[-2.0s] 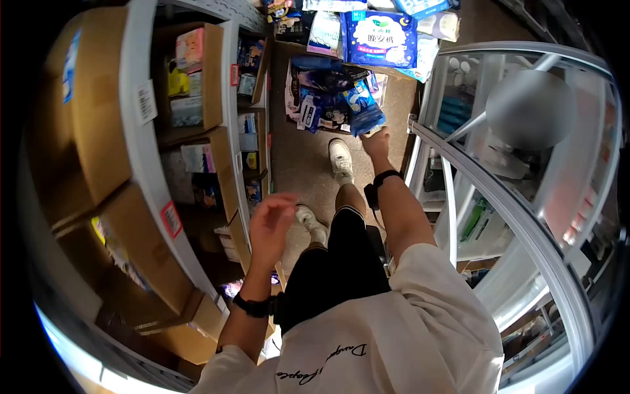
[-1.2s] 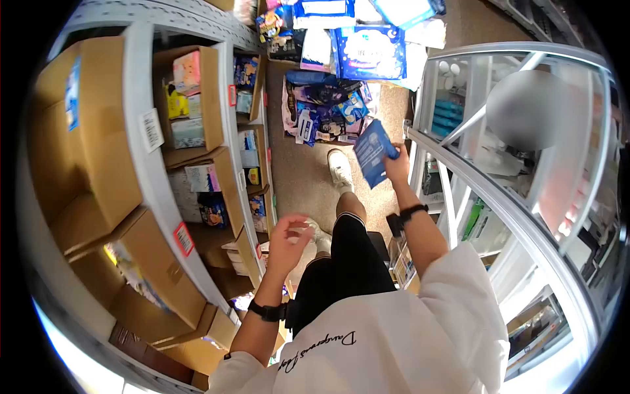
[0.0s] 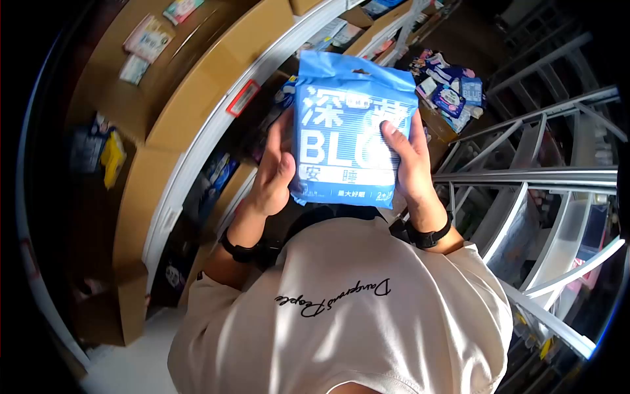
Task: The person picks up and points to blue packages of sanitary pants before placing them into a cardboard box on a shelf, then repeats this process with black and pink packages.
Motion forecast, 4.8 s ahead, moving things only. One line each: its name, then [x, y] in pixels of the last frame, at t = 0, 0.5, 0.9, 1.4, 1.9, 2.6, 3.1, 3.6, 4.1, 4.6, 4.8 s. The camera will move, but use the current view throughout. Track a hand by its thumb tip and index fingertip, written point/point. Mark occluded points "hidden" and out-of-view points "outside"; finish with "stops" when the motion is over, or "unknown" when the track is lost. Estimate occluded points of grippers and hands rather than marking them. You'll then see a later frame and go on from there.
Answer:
light blue BLUE sanitary pants pack: [351, 133] [369, 150] [322, 174] [374, 332] outside [248, 364] [267, 295] [237, 349] [224, 355] [202, 323] [212, 310]
light blue BLUE sanitary pants pack: [87, 150] [87, 150] [87, 150] [87, 150] [87, 150] [87, 150] [87, 150] [87, 150] [100, 100] [72, 123] [157, 134]
left hand: [291, 154]/[293, 103] [353, 228]/[297, 154] [295, 254]/[283, 253] [366, 379]/[322, 390] outside outside/[232, 390] [301, 355]/[229, 345] [292, 385]/[236, 366] [282, 384]/[228, 365] [262, 361]/[208, 335] [274, 351]/[218, 323]
right hand: [385, 124]/[386, 101] [418, 119]/[396, 108] [366, 120]/[347, 111] [472, 197]/[411, 197] outside [280, 318]/[181, 297] [341, 209]/[243, 105] [95, 58]/[93, 42] [108, 55]/[107, 44] [80, 77]/[64, 66] [238, 83]/[127, 66]

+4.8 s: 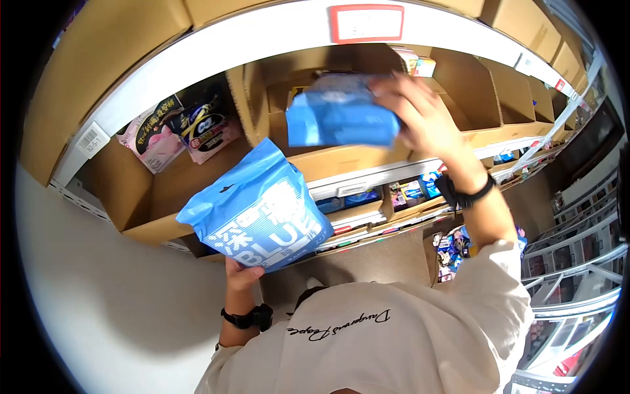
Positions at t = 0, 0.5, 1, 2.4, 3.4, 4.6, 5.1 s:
light blue BLUE sanitary pants pack: [258, 210] [377, 163] [437, 201] [425, 191] [425, 197] [199, 222] [233, 209]
light blue BLUE sanitary pants pack: [343, 113] [456, 221] [439, 279] [433, 267] [432, 267] [318, 160] [290, 70]
left hand: [258, 269]/[246, 224] [346, 218]/[355, 183] [413, 227]/[415, 209] [391, 206]/[410, 195] [399, 205]/[412, 198] [188, 272]/[198, 225] [202, 261]/[209, 229]
right hand: [387, 120]/[381, 94] [474, 211]/[469, 194] [464, 257]/[449, 236] [478, 233]/[472, 216] [469, 282]/[455, 280] [356, 163]/[336, 121] [300, 57]/[307, 41]

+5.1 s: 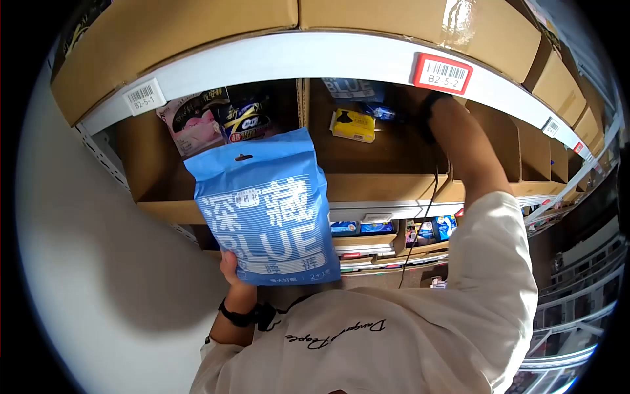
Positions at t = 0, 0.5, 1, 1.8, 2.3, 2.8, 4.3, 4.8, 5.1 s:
light blue BLUE sanitary pants pack: [266, 210] [256, 221] [279, 216] [285, 226] [319, 201] [378, 113] [332, 99] [333, 100] [338, 102]
light blue BLUE sanitary pants pack: [352, 89] [337, 94] [337, 94] [337, 94] [337, 94] [337, 94] hidden hidden hidden
small yellow pack: [353, 125] [353, 125] [353, 125] [353, 127] [371, 136] hidden [370, 136] [372, 136] [375, 142]
left hand: [218, 255]/[235, 224] [208, 254]/[225, 225] [232, 245]/[249, 219] [241, 252]/[255, 225] [279, 222]/[289, 200] [368, 133]/[347, 120] [378, 158]/[358, 141] [379, 154]/[361, 137] [383, 151]/[372, 137]
right hand: [360, 79]/[367, 65] [357, 105]/[359, 84] [368, 105]/[365, 85] [344, 131]/[338, 105] [364, 134]/[356, 102] [406, 112]/[400, 77] [342, 99]/[322, 71] [342, 105]/[331, 77] [392, 171]/[383, 144]

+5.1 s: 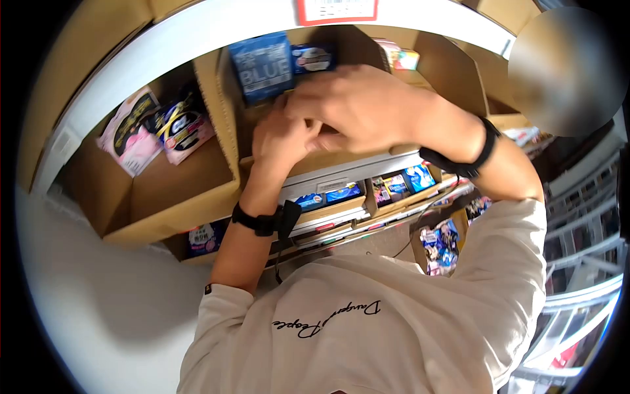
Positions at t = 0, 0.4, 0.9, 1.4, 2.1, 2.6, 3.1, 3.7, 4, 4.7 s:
black and pink XL sanitary pants pack: hidden hidden hidden hidden [462, 242] [493, 231] [526, 211] [512, 214] [478, 213] [390, 220]
left hand: [316, 115]/[302, 102] [445, 170]/[447, 165] [480, 233]/[479, 231] [470, 238]/[474, 231] [459, 238]/[463, 235] [490, 222]/[489, 221] [526, 187]/[524, 189] [507, 211]/[502, 201] [465, 207]/[467, 198] [361, 230]/[351, 206]
right hand: [320, 136]/[302, 108] [475, 209]/[473, 203] [476, 258]/[475, 258] [474, 257]/[473, 258] [462, 264]/[461, 266] [490, 261]/[490, 263] [531, 219]/[535, 213] [532, 206]/[529, 197] [505, 194]/[505, 194] [421, 171]/[419, 159]

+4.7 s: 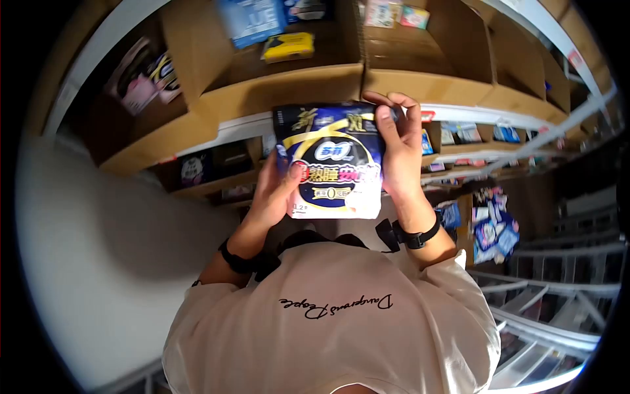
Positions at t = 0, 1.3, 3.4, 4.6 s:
black and pink XL sanitary pants pack: [332, 161] [242, 131] hidden [104, 145]
black and pink XL sanitary pants pack: [165, 78] [165, 78] hidden [173, 119]
left hand: [292, 165]/[296, 138] [209, 149]/[209, 124] unknown
right hand: [381, 108]/[385, 95] [274, 110]/[284, 69] unknown

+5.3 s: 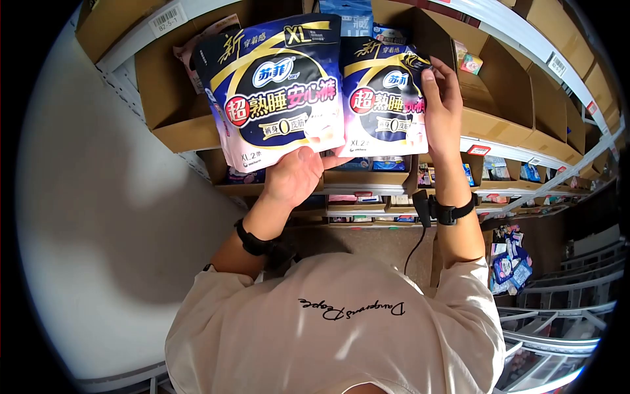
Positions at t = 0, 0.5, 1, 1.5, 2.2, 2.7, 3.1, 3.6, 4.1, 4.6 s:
black and pink XL sanitary pants pack: [276, 94] [267, 89] [263, 82] [240, 84] [234, 102] [120, 135] [140, 119] [155, 130] [162, 119] [163, 59]
black and pink XL sanitary pants pack: [384, 100] [369, 84] [368, 70] [370, 63] [323, 73] [90, 94] [194, 49] [266, 25] [212, 23] [212, 23]
left hand: [305, 145]/[319, 107] [293, 136]/[308, 97] [302, 126]/[316, 87] [279, 134]/[293, 91] [252, 151]/[282, 100] [143, 168]/[154, 122] [161, 149]/[152, 120] [177, 164]/[165, 135] [174, 159]/[166, 131] [194, 96]/[184, 72]
right hand: [425, 71]/[429, 61] [391, 92]/[422, 59] [369, 94]/[390, 46] [383, 87]/[405, 42] [351, 111]/[346, 37] [170, 87]/[144, 53] [237, 31]/[231, 10] [280, 22]/[275, 13] [242, 20]/[240, 6] [182, 53]/[157, 10]

